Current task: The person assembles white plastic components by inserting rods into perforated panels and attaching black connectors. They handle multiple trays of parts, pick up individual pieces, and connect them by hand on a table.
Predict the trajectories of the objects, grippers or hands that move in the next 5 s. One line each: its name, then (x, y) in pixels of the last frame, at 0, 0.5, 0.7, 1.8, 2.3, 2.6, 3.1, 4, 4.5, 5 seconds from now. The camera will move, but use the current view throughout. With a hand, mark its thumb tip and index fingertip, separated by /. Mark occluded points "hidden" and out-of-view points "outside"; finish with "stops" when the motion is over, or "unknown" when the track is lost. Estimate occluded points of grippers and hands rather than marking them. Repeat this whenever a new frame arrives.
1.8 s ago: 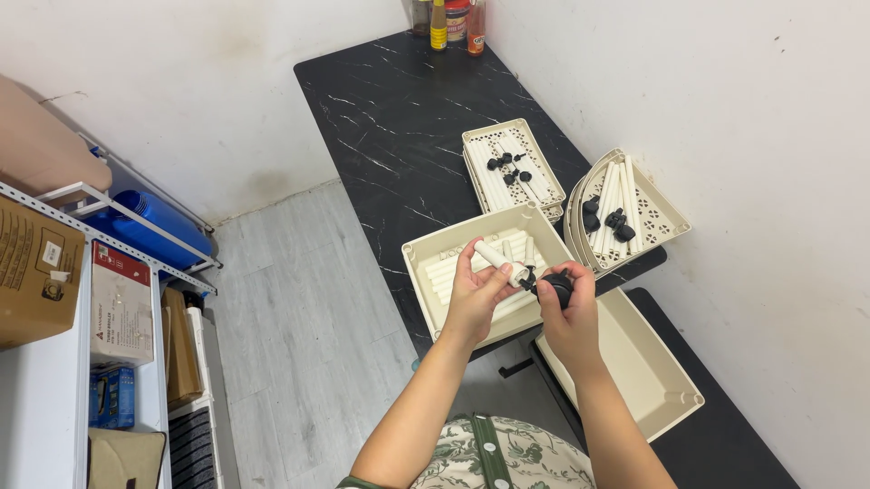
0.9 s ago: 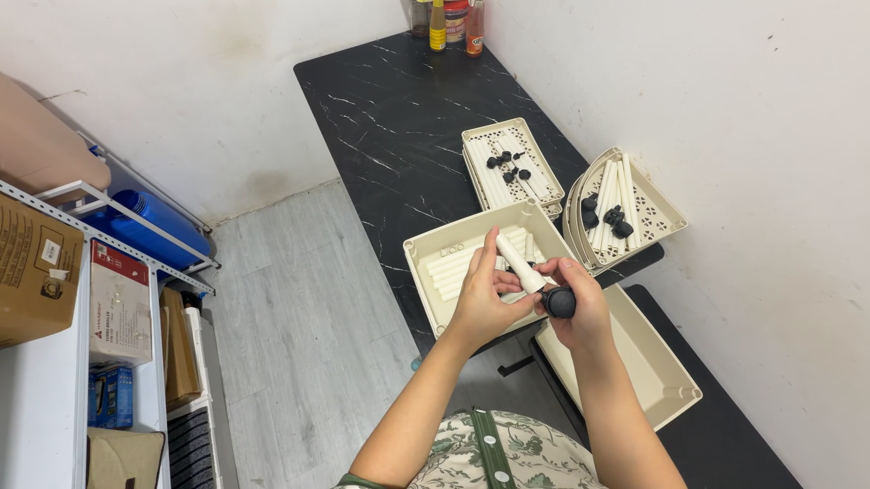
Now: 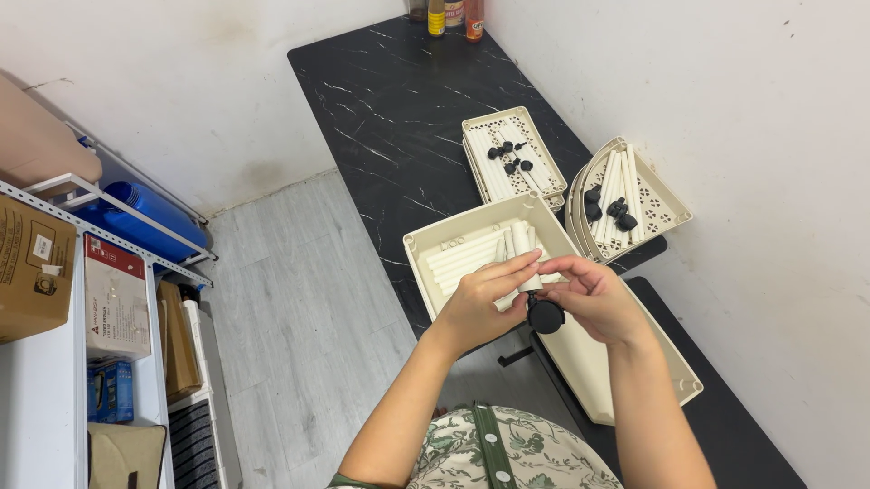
short white leg with black caster wheel: (530, 274) (532, 273) (534, 272) (533, 272) (557, 294) (549, 296) (540, 302) (534, 287) (559, 318) (685, 389)
left hand: (521, 296)/(538, 265) (523, 294)/(540, 264) (523, 295)/(543, 268) (495, 234)/(509, 222) (539, 284)/(519, 319) (536, 278)/(513, 316) (524, 282)/(524, 315) (491, 275)/(490, 269) (518, 301)/(520, 265) (551, 311)/(557, 301)
right hand: (553, 294)/(541, 270) (548, 289)/(541, 268) (550, 289)/(544, 269) (551, 285)/(556, 260) (586, 231)/(571, 266) (579, 234)/(565, 269) (565, 252)/(557, 277) (530, 305)/(536, 273) (546, 332)/(553, 305) (656, 372)/(669, 378)

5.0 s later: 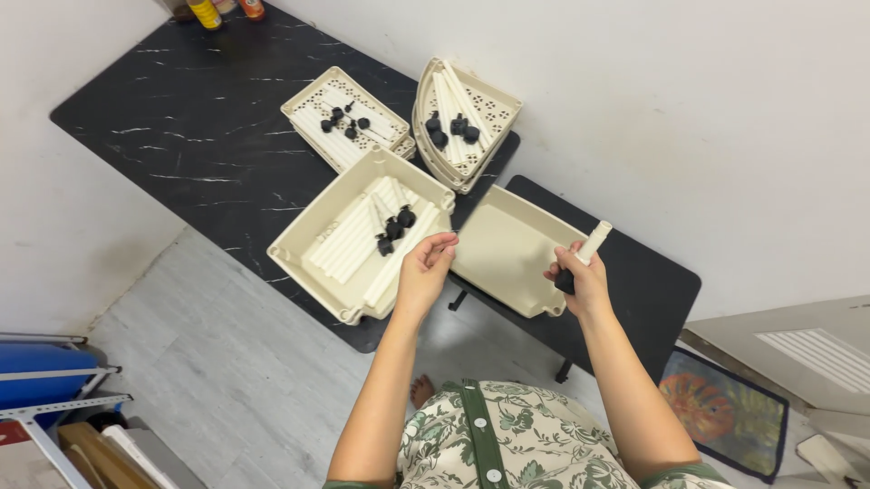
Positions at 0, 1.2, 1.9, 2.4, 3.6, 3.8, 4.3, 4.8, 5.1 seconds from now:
short white leg with black caster wheel: (586, 253) (561, 298) (621, 263) (634, 247) (515, 239) (509, 242) stops
empty solid beige plastic tray: (515, 251) (531, 243) (563, 232) (594, 234) (467, 251) (454, 252) (443, 253) (444, 259) (451, 265)
left hand: (452, 248)/(454, 236) (555, 325)/(552, 297) (576, 287)/(577, 270) (551, 241)/(544, 231) (452, 208)/(450, 183) (451, 208)/(452, 185) (450, 208)/(451, 185) (448, 206)/(449, 191) (453, 207)/(454, 193)
right hand: (560, 252)/(572, 251) (553, 307)/(548, 291) (602, 269)/(593, 261) (625, 257)/(622, 244) (519, 251)/(534, 231) (511, 252)/(527, 233) (507, 250)/(520, 232) (499, 256)/(521, 236) (503, 256)/(519, 239)

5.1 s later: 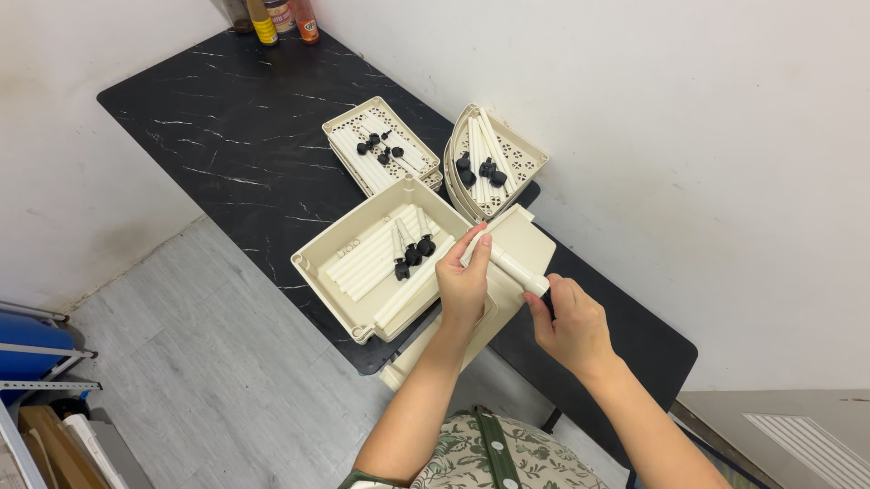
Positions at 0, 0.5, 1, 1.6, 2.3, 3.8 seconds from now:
short white leg with black caster wheel: (533, 281) (540, 283) (545, 283) (542, 284) (540, 288) (484, 355)
empty solid beige plastic tray: (495, 293) (500, 292) (504, 293) (504, 291) (507, 279) (503, 270)
left hand: (487, 239)/(489, 225) (493, 239)/(493, 225) (494, 241)/(495, 228) (489, 238)/(490, 225) (501, 240)/(501, 226) (469, 261)/(464, 267)
right hand: (528, 293)/(546, 280) (537, 290)/(546, 282) (542, 289)/(554, 278) (529, 297)/(553, 271) (549, 278)/(537, 266) (543, 201)/(540, 195)

